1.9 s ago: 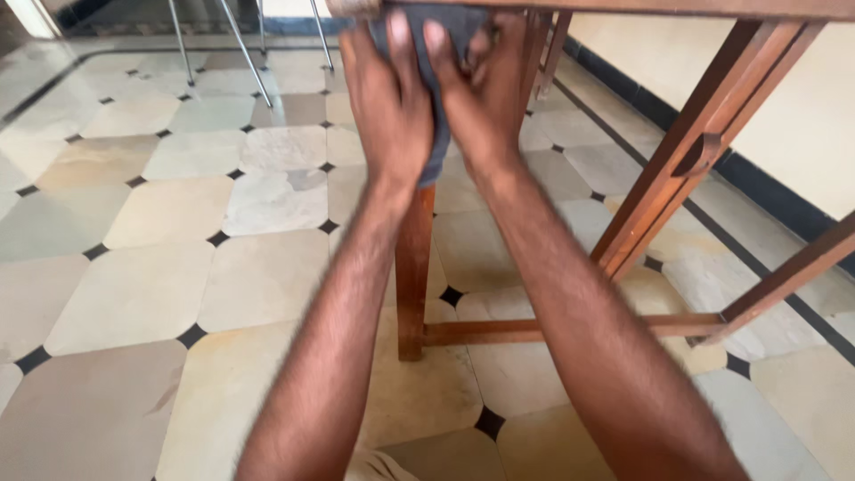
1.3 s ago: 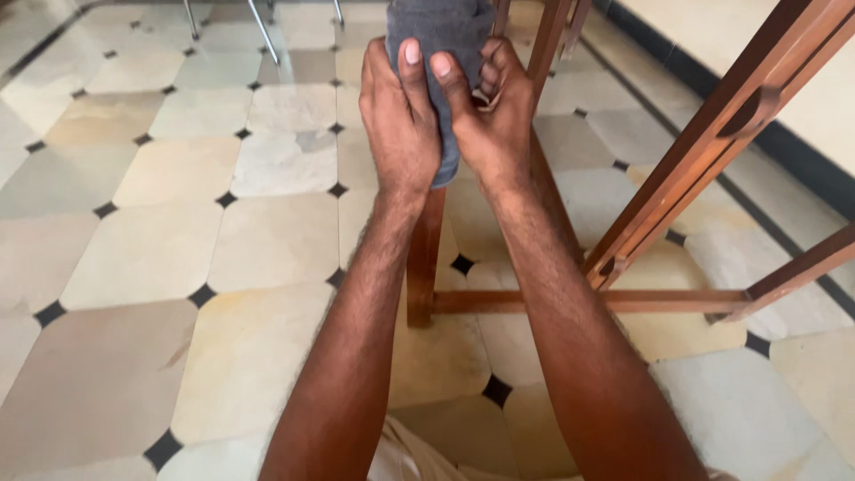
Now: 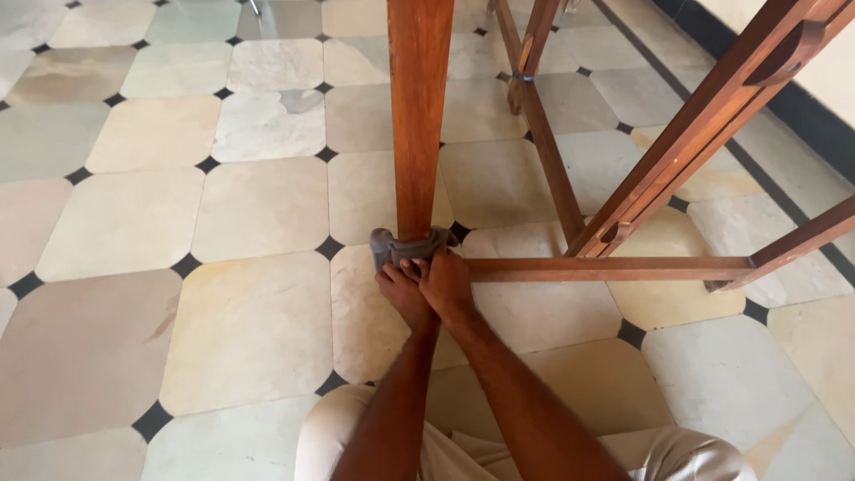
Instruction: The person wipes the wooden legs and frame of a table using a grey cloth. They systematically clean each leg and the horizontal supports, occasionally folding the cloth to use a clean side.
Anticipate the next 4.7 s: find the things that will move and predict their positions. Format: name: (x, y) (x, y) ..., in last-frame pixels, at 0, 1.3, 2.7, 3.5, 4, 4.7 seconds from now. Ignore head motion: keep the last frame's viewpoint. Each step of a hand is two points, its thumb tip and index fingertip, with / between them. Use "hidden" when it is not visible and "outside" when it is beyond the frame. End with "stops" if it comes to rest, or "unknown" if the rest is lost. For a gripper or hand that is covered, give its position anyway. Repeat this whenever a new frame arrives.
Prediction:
grey cloth: (407, 250) (431, 269) (603, 258) (693, 265) (644, 254) (654, 212)
left hand: (412, 256)/(397, 259) (446, 286)/(452, 278) (612, 275)/(619, 265) (683, 265)/(687, 251) (634, 273)/(652, 246) (617, 260)/(612, 223)
right hand: (416, 258)/(430, 252) (444, 286)/(442, 257) (627, 247)/(649, 288) (721, 249)/(716, 260) (652, 256)/(691, 272) (660, 205)/(671, 194)

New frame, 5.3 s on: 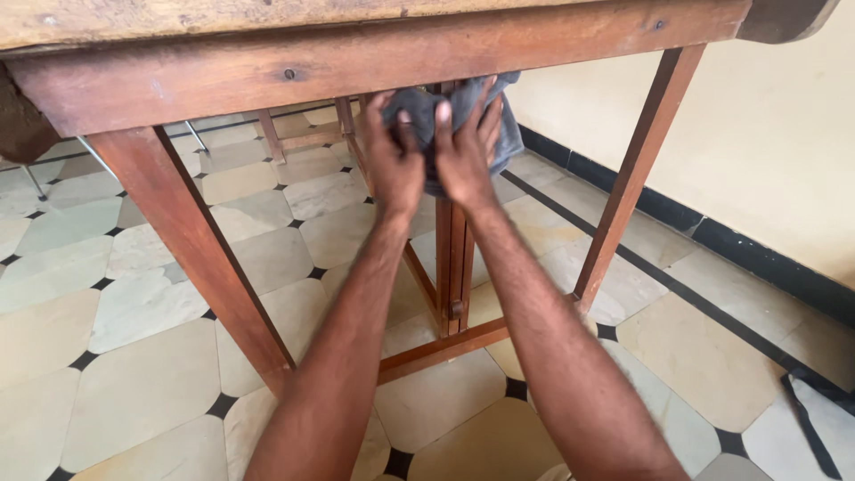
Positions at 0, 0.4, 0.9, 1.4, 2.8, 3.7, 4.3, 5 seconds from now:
grey cloth: (444, 120) (454, 144) (460, 147) (458, 232) (451, 299) (462, 302) (354, 87) (262, 129)
left hand: (411, 122)/(401, 95) (448, 165)/(425, 146) (457, 155)/(421, 131) (452, 231)/(426, 216) (450, 302)/(430, 305) (452, 306)/(429, 299) (308, 108)/(241, 71) (169, 170)/(81, 177)
right hand: (445, 106)/(494, 76) (455, 145)/(476, 130) (482, 145)/(460, 141) (464, 217)/(466, 209) (459, 293)/(471, 299) (473, 292)/(485, 288) (361, 97)/(405, 39) (240, 121)/(308, 51)

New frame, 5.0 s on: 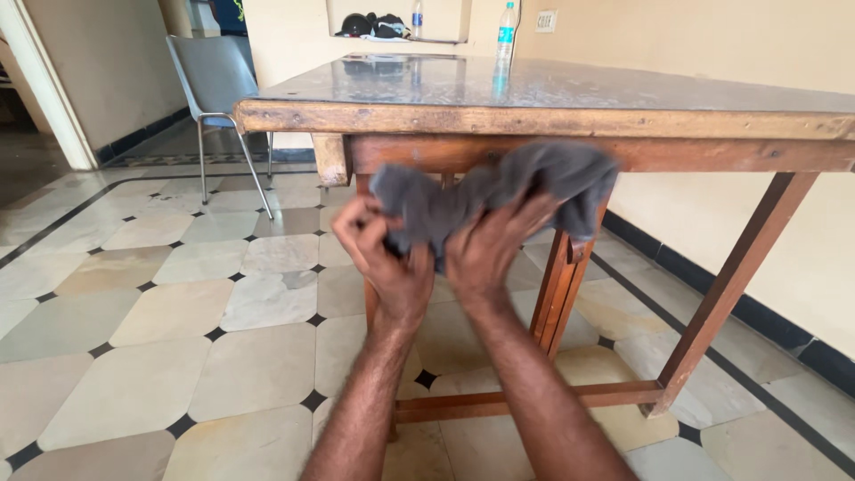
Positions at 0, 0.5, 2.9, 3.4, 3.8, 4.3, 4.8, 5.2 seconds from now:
grey cloth: (481, 190) (482, 181) (597, 190) (519, 173) (439, 155) (639, 144) (677, 157) (726, 145)
left hand: (410, 205)/(379, 202) (460, 130)/(442, 86) (526, 216)/(531, 208) unknown
right hand: (466, 182)/(525, 148) (436, 44)/(431, 33) unknown

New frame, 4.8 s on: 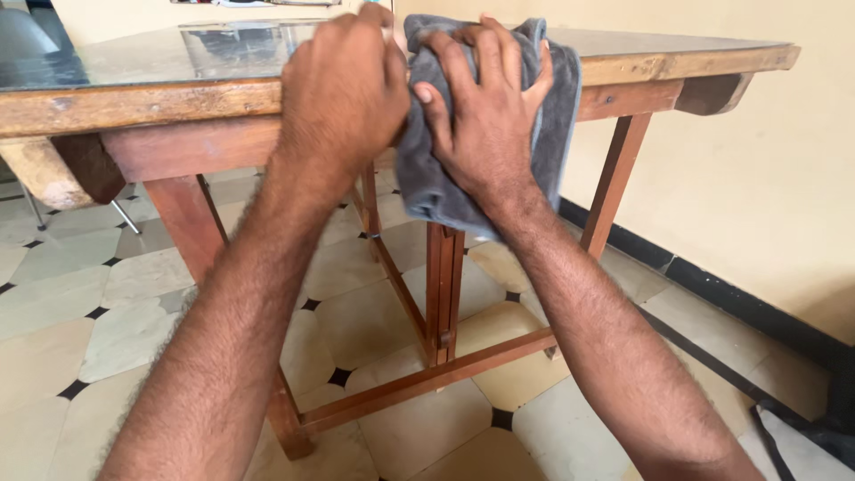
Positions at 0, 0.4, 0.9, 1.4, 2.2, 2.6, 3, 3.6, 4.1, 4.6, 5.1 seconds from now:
grey cloth: (488, 127) (542, 106) (708, 97) (704, 84) (393, 87) (402, 70) (283, 94) (153, 155) (167, 222) (171, 219) (215, 311)
left hand: (396, 42)/(382, 26) (528, 78)/(497, 55) (544, 93)/(548, 49) (550, 114)/(570, 51) (305, 62)/(285, 37) (351, 45)/(320, 46) (191, 74)/(148, 69) (142, 213)/(80, 183) (169, 235)/(174, 237) (180, 239)/(172, 243) (227, 319)/(219, 317)
right hand: (416, 79)/(428, 34) (548, 64)/(559, 36) (721, 49)/(730, 42) (697, 63)/(694, 53) (319, 27)/(310, 17) (373, 79)/(378, 42) (168, 50)/(201, 53) (208, 200)/(157, 190) (189, 237)/(214, 212) (203, 232)/(218, 202) (233, 317)/(247, 284)

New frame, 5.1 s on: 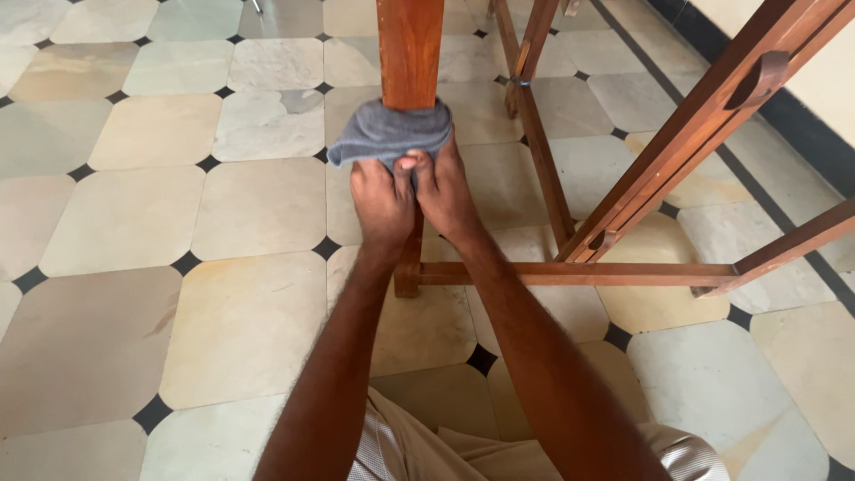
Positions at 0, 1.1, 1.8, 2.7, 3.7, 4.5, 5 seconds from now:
grey cloth: (394, 134) (404, 265) (556, 272) (577, 258) (753, 267) (808, 249) outside
left hand: (411, 149)/(394, 143) (420, 287)/(412, 279) (537, 289)/(520, 269) (574, 267)/(560, 249) (729, 278)/(730, 266) (784, 237)/(795, 231) outside
right hand: (416, 149)/(432, 109) (426, 280)/(443, 246) (568, 286)/(599, 281) (596, 274)/(620, 252) (747, 273)/(769, 273) (782, 246)/(802, 232) outside

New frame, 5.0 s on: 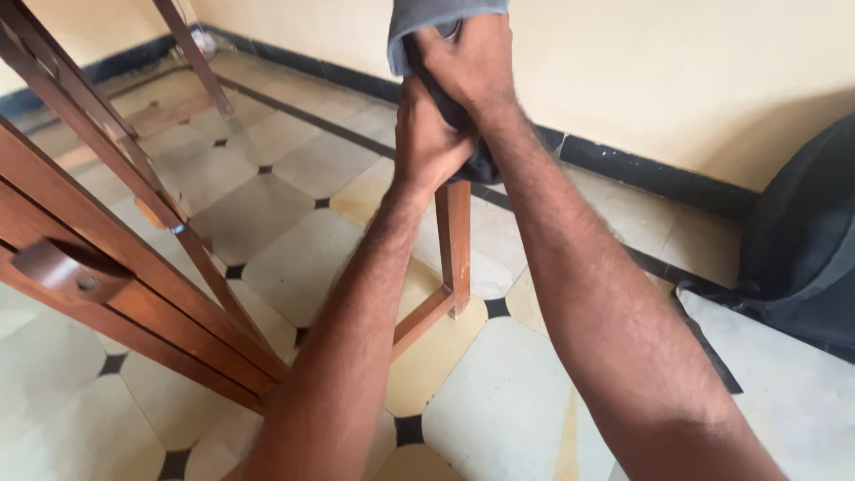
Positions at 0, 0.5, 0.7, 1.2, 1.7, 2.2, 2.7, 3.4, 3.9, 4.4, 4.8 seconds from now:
grey cloth: (441, 40) (415, 128) (445, 140) (452, 252) (460, 264) outside outside outside outside outside outside
left hand: (481, 112)/(438, 62) (463, 165)/(424, 145) (461, 208)/(429, 193) (457, 280)/(443, 267) (456, 274)/(449, 245) (456, 19)/outside (427, 38)/outside outside outside outside (437, 7)/outside
right hand: (424, 26)/(446, 6) (426, 107)/(440, 101) (425, 154)/(432, 140) (436, 256)/(438, 241) (442, 254)/(442, 241) outside outside outside outside outside outside

